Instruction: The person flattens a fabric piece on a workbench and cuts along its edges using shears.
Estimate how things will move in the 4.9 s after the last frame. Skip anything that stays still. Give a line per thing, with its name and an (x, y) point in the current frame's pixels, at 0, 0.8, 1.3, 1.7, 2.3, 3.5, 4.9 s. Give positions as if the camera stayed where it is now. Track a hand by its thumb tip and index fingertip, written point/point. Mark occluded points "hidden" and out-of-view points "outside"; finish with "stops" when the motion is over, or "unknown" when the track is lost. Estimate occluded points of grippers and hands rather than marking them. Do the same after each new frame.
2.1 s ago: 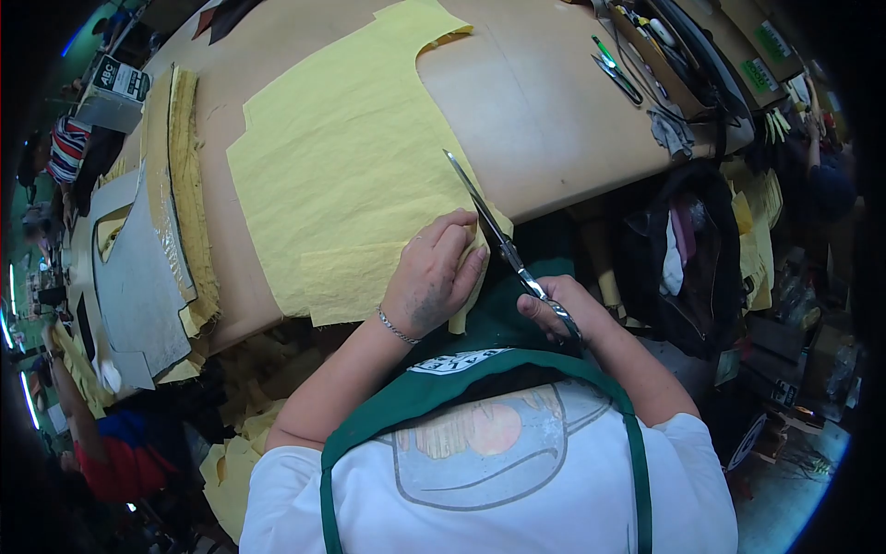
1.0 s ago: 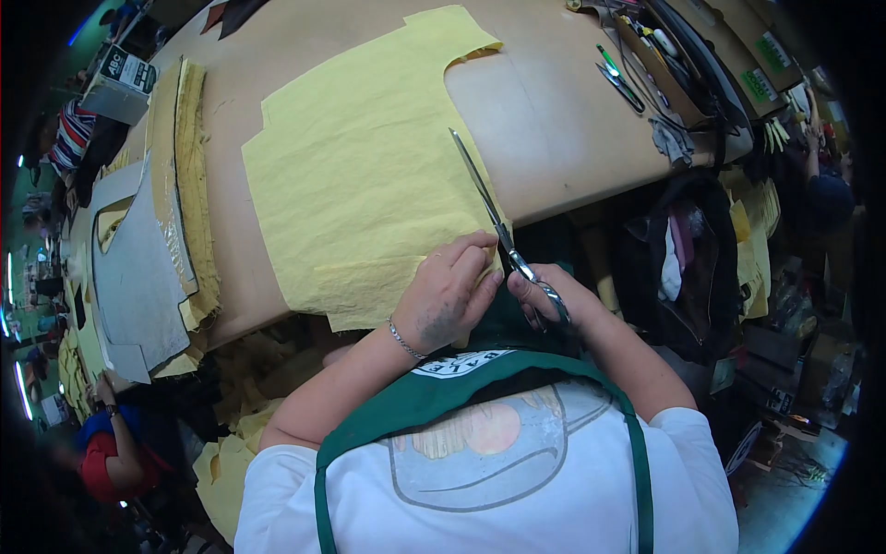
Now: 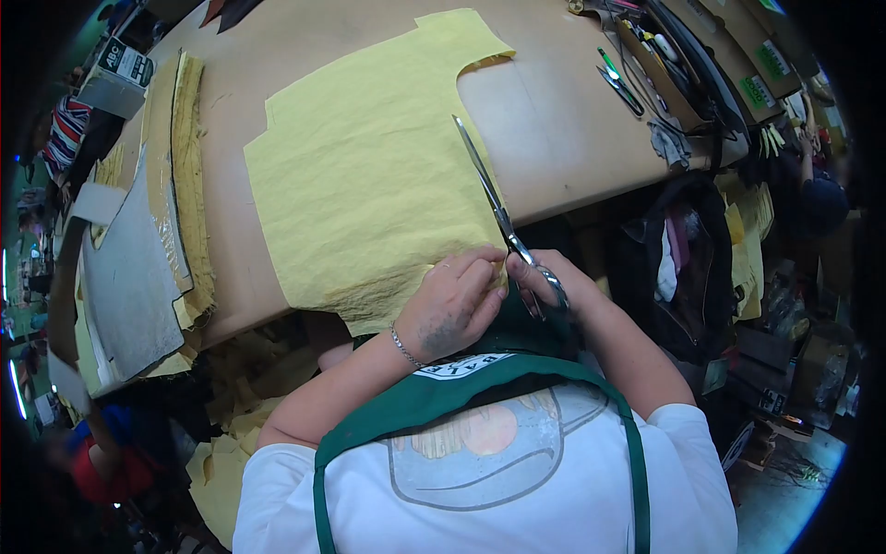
large metal shears: (507, 229) (511, 225) (512, 227) (499, 205) (504, 208) (509, 211) (504, 236)
left hand: (499, 292)/(489, 281) (493, 300)/(486, 288) (494, 302)/(487, 286) (503, 316)/(494, 305) (499, 321)/(489, 310) (481, 306)/(479, 291) (392, 230)/(381, 205)
right hand: (505, 262)/(519, 291) (506, 265)/(534, 292) (505, 267)/(536, 293) (501, 232)/(522, 273) (501, 243)/(530, 275) (505, 245)/(532, 278) (524, 277)/(546, 300)

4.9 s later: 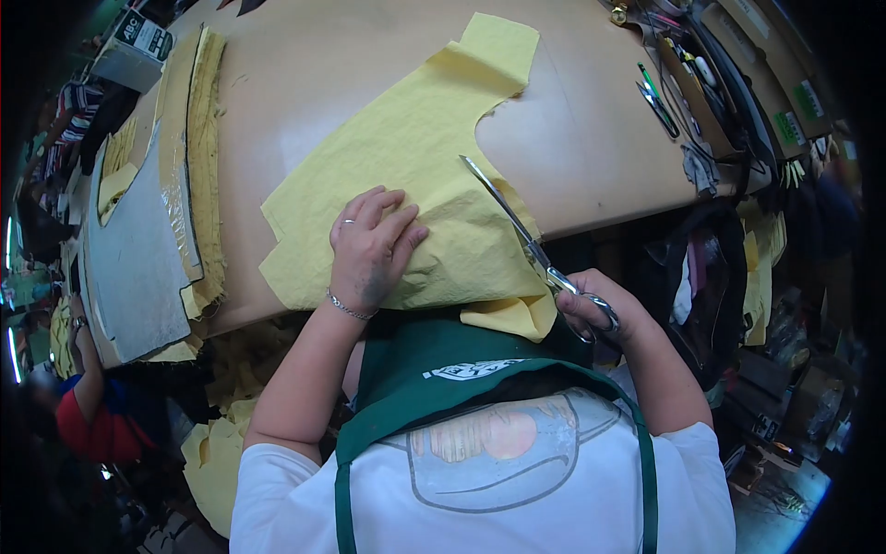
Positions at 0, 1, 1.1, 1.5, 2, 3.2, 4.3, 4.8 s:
yellow fabric piece: (413, 177) (406, 177) (407, 178) (406, 178) (406, 179) (431, 184) (446, 191) (450, 186)
large metal shears: (536, 252) (515, 239) (514, 239) (514, 236) (514, 238) (529, 263) (541, 270) (545, 270)
left hand: (421, 234)/(411, 208) (417, 226)/(413, 221) (417, 226)/(413, 220) (416, 226)/(412, 218) (416, 225)/(412, 217) (446, 248)/(442, 243) (471, 260)/(464, 257) (489, 282)/(482, 233)
right hand: (555, 297)/(570, 319) (534, 276)/(547, 307) (534, 274)/(546, 307) (529, 279)/(546, 301) (525, 283)/(545, 302) (531, 313)/(547, 328) (539, 322)/(558, 336) (542, 323)/(563, 338)

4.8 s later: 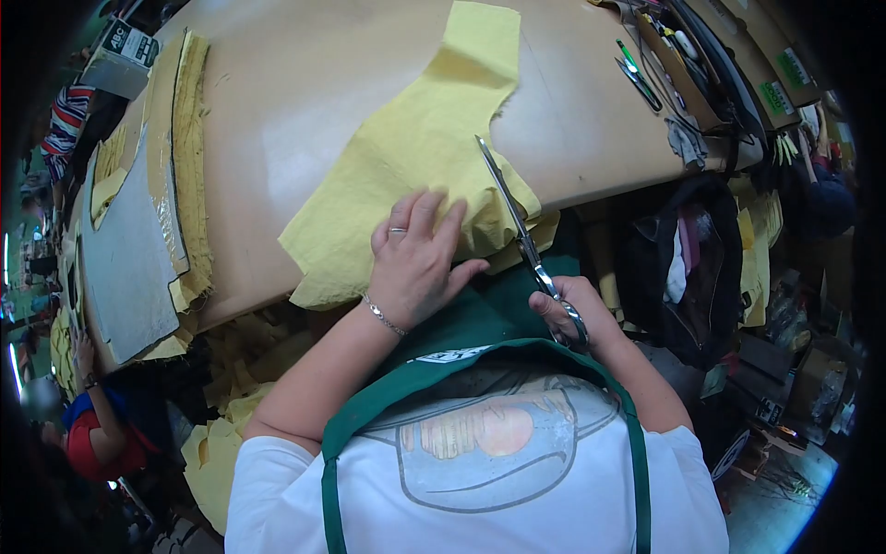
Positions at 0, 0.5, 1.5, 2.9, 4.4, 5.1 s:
yellow fabric piece: (424, 163) (420, 148) (436, 177) hidden (450, 173) (469, 178)
large metal shears: (526, 245) (534, 236) (536, 249) (535, 243) (543, 259) (551, 266)
left hand: (469, 260)/(458, 208) (451, 238)/(464, 185) (478, 277)/(502, 223) unknown
right hand: (525, 299)/(550, 316) (537, 289)/(565, 303) (560, 294)/(564, 308) (564, 291)/(569, 301) (552, 305)/(560, 311) (540, 313)/(565, 318)

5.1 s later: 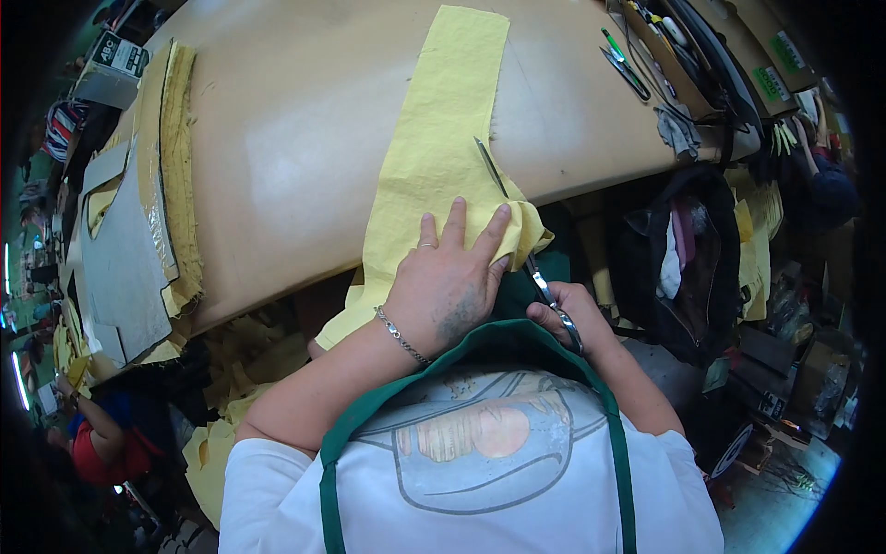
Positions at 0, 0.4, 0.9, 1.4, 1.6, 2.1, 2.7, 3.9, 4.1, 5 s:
yellow fabric piece: (440, 177) (457, 183) (473, 191) (481, 193) (492, 206) (493, 208) (502, 211) (509, 219) stops
large metal shears: (532, 265) (542, 265) (552, 264) (559, 266) (568, 277) (575, 271) (576, 281) (582, 292) stops
left hand: (493, 262)/(506, 207) (512, 255)/(514, 203) (519, 255)/(524, 203) (531, 259)/(537, 207) (539, 275)/(548, 221) (538, 281)/(550, 225) (554, 275)/(560, 217) (556, 288)/(562, 235) unknown
right hand: (519, 313)/(548, 317) (527, 310)/(554, 320) (536, 309)/(560, 322) (543, 306)/(560, 316) (551, 294)/(552, 302) (559, 287)/(560, 295) (551, 288)/(553, 293) (538, 275)/(545, 280) (536, 274)/(543, 279) (539, 278)/(546, 289)

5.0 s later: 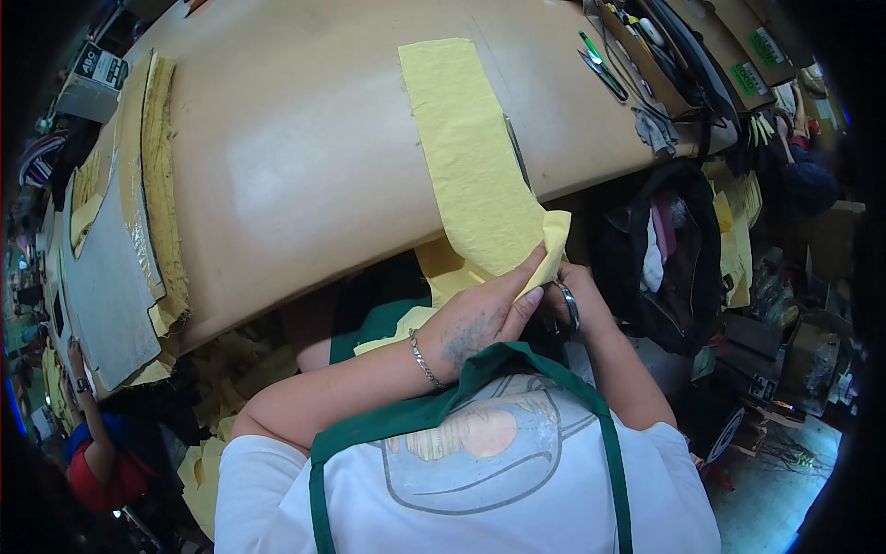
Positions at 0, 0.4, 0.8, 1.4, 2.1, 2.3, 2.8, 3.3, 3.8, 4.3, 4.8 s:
yellow fabric piece: (491, 229) (489, 237) (489, 241) (488, 243) (494, 252) (494, 253) (496, 255) (497, 255) (495, 261) (430, 260) (233, 232)
large metal shears: (565, 294) (533, 205) (534, 207) (533, 203) (536, 217) (537, 220) (541, 226) (542, 227) (593, 231) (485, 52) (410, 57)
left hand: (539, 293)/(541, 245) (532, 308)/(535, 262) (526, 317)/(534, 281) (526, 315)/(536, 284) (531, 337)/(543, 314) (531, 339)/(546, 315) (529, 340)/(545, 315) (531, 339)/(545, 314) (503, 355)/(533, 305) (348, 329)/(390, 296) (163, 295)/(178, 280)
right hand: (525, 280)/(532, 290) (535, 271)/(536, 292) (555, 264)/(533, 288) (545, 270)/(538, 297) (533, 277)/(535, 296) (532, 275)/(531, 292) (529, 281)/(534, 292) (531, 282)/(536, 295) (611, 258)/(582, 283) (506, 109)/(527, 100) (460, 87)/(458, 73)

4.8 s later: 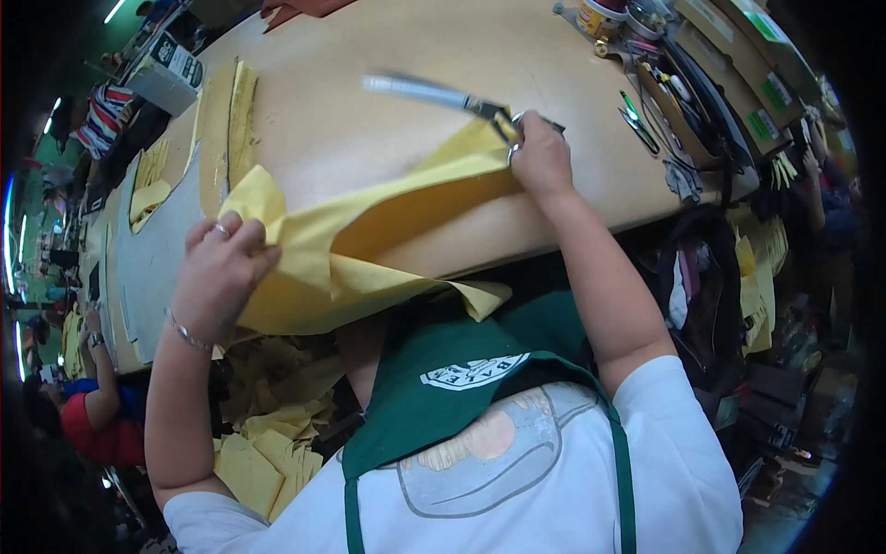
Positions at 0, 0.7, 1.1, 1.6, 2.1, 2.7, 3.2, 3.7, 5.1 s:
yellow fabric piece: (332, 233) (366, 201) (397, 183) (388, 200) (392, 219) (414, 197) (418, 194) hidden (415, 195)
large metal shears: (485, 109) (652, 189) (619, 278) (609, 261) (604, 271) (606, 247) (604, 245) (605, 256) (603, 236)
left hand: (258, 271)/(274, 262) (482, 184)/(477, 143) (489, 178)/(495, 159) (511, 167)/(504, 163) (528, 192)/(526, 173) (498, 192)/(522, 178) (501, 197)/(524, 179) unknown
right hand: (523, 140)/(522, 127) (629, 214)/(634, 231) (628, 310)/(615, 337) (626, 289)/(606, 320) (618, 305)/(607, 329) (612, 282)/(605, 309) (606, 280)/(602, 307) (596, 291)/(602, 314) (597, 266)/(604, 298)

